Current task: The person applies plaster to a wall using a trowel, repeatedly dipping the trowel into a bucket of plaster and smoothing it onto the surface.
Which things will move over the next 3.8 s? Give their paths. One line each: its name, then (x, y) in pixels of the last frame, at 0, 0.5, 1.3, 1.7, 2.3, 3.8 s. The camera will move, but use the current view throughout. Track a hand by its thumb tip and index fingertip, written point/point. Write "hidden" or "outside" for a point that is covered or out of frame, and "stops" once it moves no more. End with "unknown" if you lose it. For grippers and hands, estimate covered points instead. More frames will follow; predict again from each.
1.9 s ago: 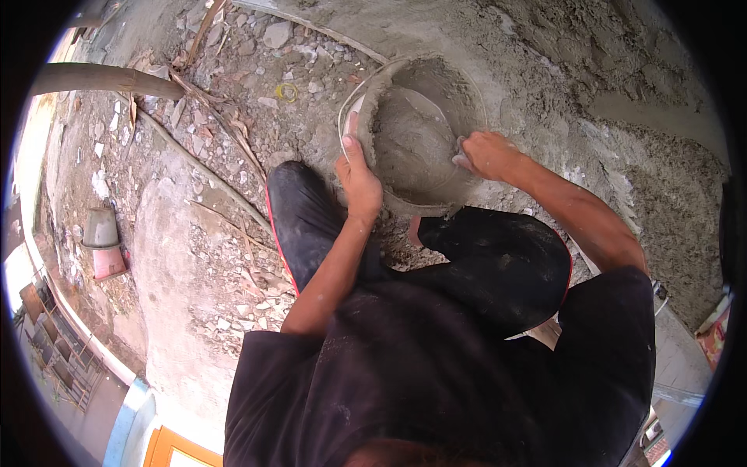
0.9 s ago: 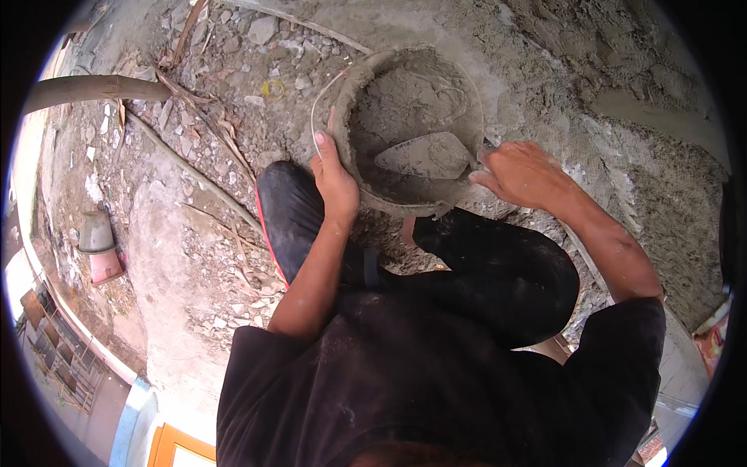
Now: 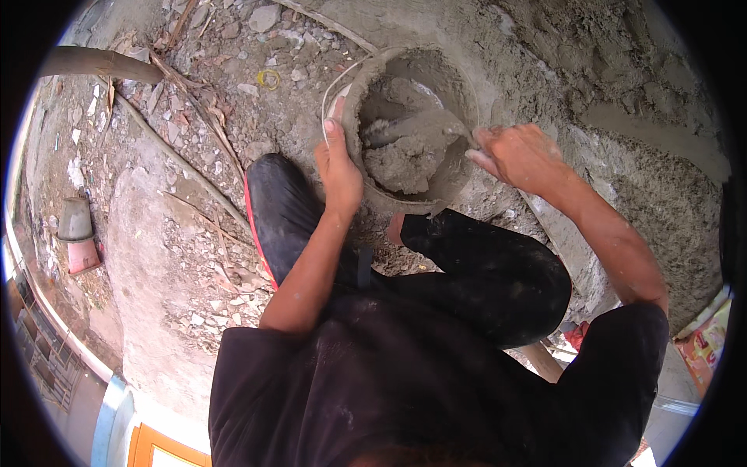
pointed steel trowel: (425, 135) (422, 161) (407, 165) (416, 135) (428, 156) (404, 144)
left hand: (328, 118)/(352, 114) (312, 128)/(337, 116) (323, 111)/(342, 100) (333, 118)/(348, 102) (327, 122)/(342, 105) (329, 113)/(353, 114)
right hand: (475, 150)/(490, 140) (434, 205)/(443, 193) (432, 187)/(446, 175) (435, 157)/(448, 147) (455, 178)/(463, 166) (440, 162)/(450, 152)

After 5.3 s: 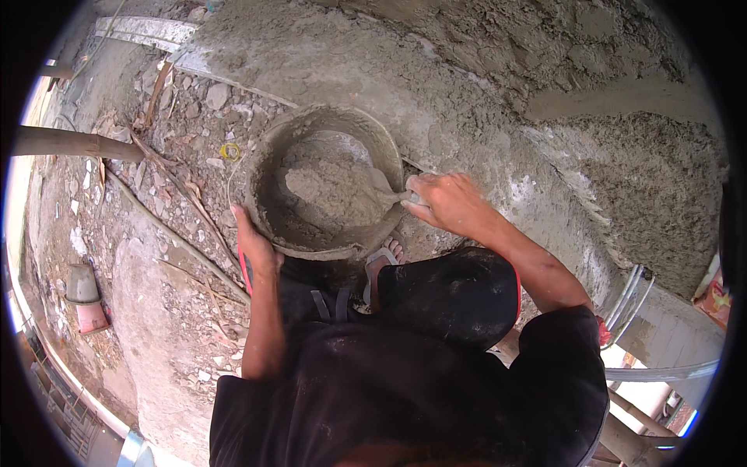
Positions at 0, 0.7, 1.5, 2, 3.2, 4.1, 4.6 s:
mortar-coated plastic bucket with wire handle: (323, 182) (322, 184) (325, 181) (348, 177) (328, 179) (324, 178) (349, 176)
pointed steel trowel: (350, 193) (496, 55) (548, 27) (353, 209) (502, 1) outside (360, 189)
left hand: (234, 205)/(261, 187) (234, 209)/(259, 189) (236, 208)/(261, 188) (273, 202)/(295, 188) (246, 202)/(266, 189) (243, 204)/(267, 185) (274, 194)/(293, 182)
right hand: (412, 208)/(421, 192) (507, 105)/(513, 107) (544, 80)/(554, 81) (395, 226)/(399, 213) (532, 58)/(542, 70) (595, 8)/(605, 19) (396, 200)/(405, 187)

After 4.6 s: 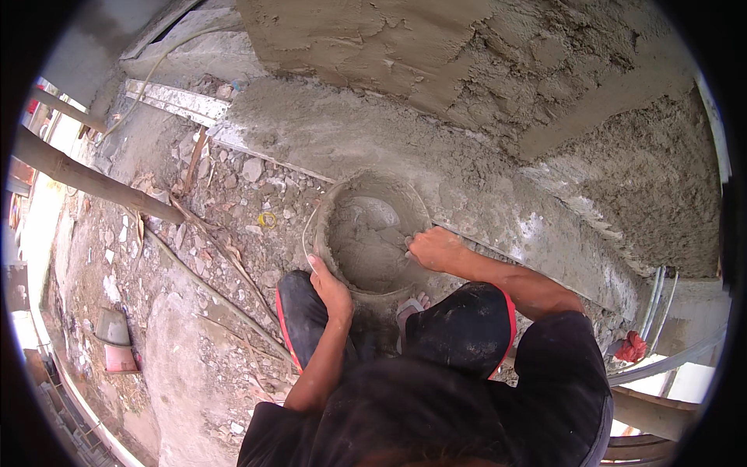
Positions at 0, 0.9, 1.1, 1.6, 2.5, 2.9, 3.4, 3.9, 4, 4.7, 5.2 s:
mortar-coated plastic bucket with wire handle: (372, 235) (368, 231) (354, 241) (349, 240) (346, 245) (349, 247) (351, 243) (373, 237) (375, 240) (369, 238) (349, 245)
pointed steel trowel: (383, 246) (403, 221) (379, 211) outside (519, 1) (495, 4) (463, 36) (398, 207) (379, 236) (381, 251) (397, 261)
left hand: (311, 253)/(325, 244) (298, 251)/(315, 248) (283, 260)/(304, 247) (278, 262)/(300, 246) (269, 271)/(291, 252) (273, 271)/(295, 252) (274, 270)/(296, 253) (309, 261)/(329, 253) (315, 263)/(335, 255) (309, 256)/(326, 248) (271, 270)/(292, 255)
right hand: (416, 252)/(422, 240) (444, 240)/(451, 226) (438, 229)/(447, 210) (576, 46)/(584, 73) (528, 44)/(539, 54) (481, 40)/(465, 58) (477, 70)/(493, 80) (438, 225)/(444, 211) (418, 240)/(422, 228) (425, 263)/(432, 253) (459, 267)/(465, 250)

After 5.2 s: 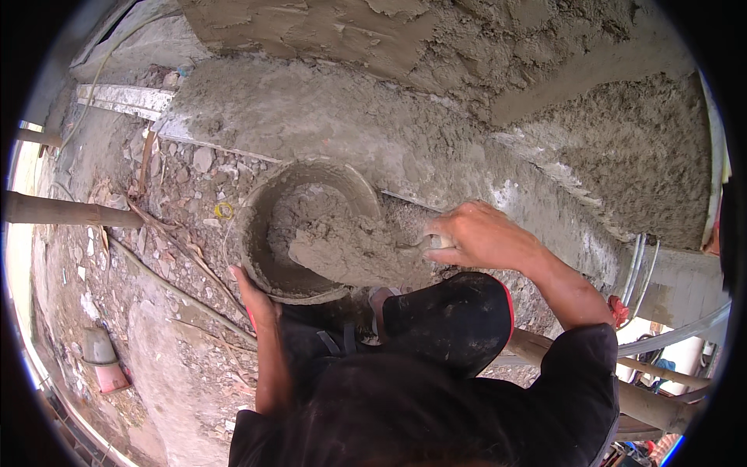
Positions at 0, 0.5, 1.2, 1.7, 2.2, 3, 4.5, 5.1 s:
mortar-coated plastic bucket with wire handle: (312, 230) (310, 232) (310, 233) (312, 228) (350, 225) (327, 221) hidden (313, 230)
pointed steel trowel: (361, 251) (505, 49) (442, 76) (537, 37) (358, 203) (355, 210) (498, 104) (454, 94)
left hand: (231, 267)/(253, 246) (230, 269)/(249, 248) (227, 269)/(246, 246) (229, 265)/(248, 244) (290, 259)/(303, 248) (249, 257)/(271, 241) unknown
right hand: (431, 254)/(438, 234) (529, 95)/(537, 108) (477, 105)/(486, 100) (553, 77)/(559, 90) (395, 217)/(403, 212) (406, 232)/(413, 217) (525, 134)/(533, 131) (481, 125)/(489, 117)

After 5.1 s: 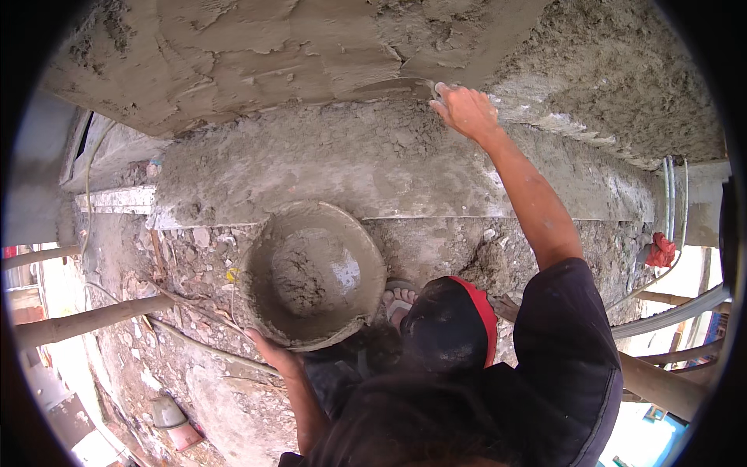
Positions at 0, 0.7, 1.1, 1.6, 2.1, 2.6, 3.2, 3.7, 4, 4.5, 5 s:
mortar-coated plastic bucket with wire handle: (312, 276) (322, 269) (335, 269) (331, 276) (324, 268) (316, 275) (343, 267) (326, 273) (323, 270) (312, 281) (302, 286)
pointed steel trowel: (400, 89) (493, 148) (340, 217) (364, 278) (346, 262) (407, 263) (353, 222) (348, 291) (348, 260) (503, 1) (457, 87)
left hand: (248, 330)/(259, 306) (261, 322)/(270, 304) (312, 311)/(300, 297) (320, 312)/(296, 294) (281, 311)/(286, 297) (262, 324)/(275, 311) (306, 310)/(302, 295) (296, 310)/(290, 295) (272, 320)/(283, 307) (255, 332)/(266, 318) (249, 336)/(262, 318)
right hand: (442, 110)/(449, 97) (500, 178)/(509, 177) (388, 225)/(395, 210) (386, 261)/(394, 242) (392, 265)/(398, 247) (493, 230)/(514, 217) (402, 227)/(396, 214) (393, 287)/(393, 272) (405, 259)/(406, 240) (575, 65)/(601, 85) (502, 109)/(511, 95)

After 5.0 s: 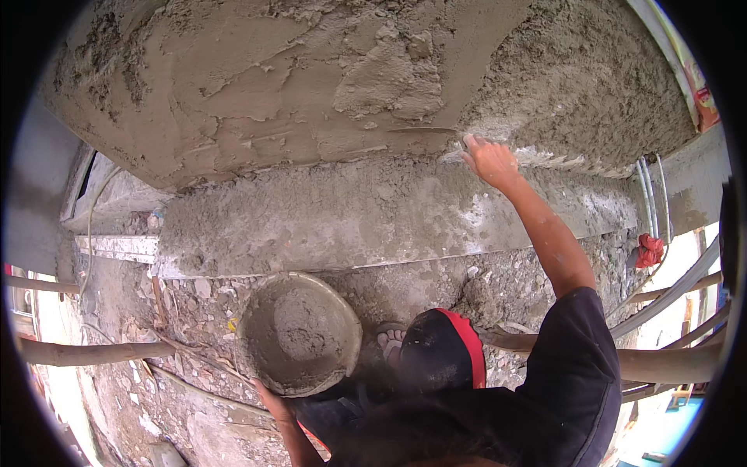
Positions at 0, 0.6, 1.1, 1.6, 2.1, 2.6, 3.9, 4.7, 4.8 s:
mortar-coated plastic bucket with wire handle: (299, 334) (295, 335) (296, 334) (299, 336) (299, 333) (320, 315) (295, 341) (300, 335) (300, 332)
pointed steel trowel: (425, 139) (513, 7) (376, 79) (408, 86) (428, 120) outside (311, 338) (320, 92) (349, 27)
left hand: (250, 381)/(262, 365) (248, 382)/(259, 363) (247, 384)/(260, 361) (250, 384)/(261, 363) (251, 379)/(261, 358) (285, 362)/(274, 347) (266, 358)/(253, 345) (250, 365)/(260, 358) (251, 364)/(260, 357)
right hand: (466, 153)/(473, 139) (546, 46)/(556, 52) (417, 104)/(428, 94) (446, 112)/(454, 111) (474, 134)/(486, 126) (563, 50)/(569, 61) (353, 339)/(357, 323) (440, 95)/(462, 111) (439, 32)/(466, 49)

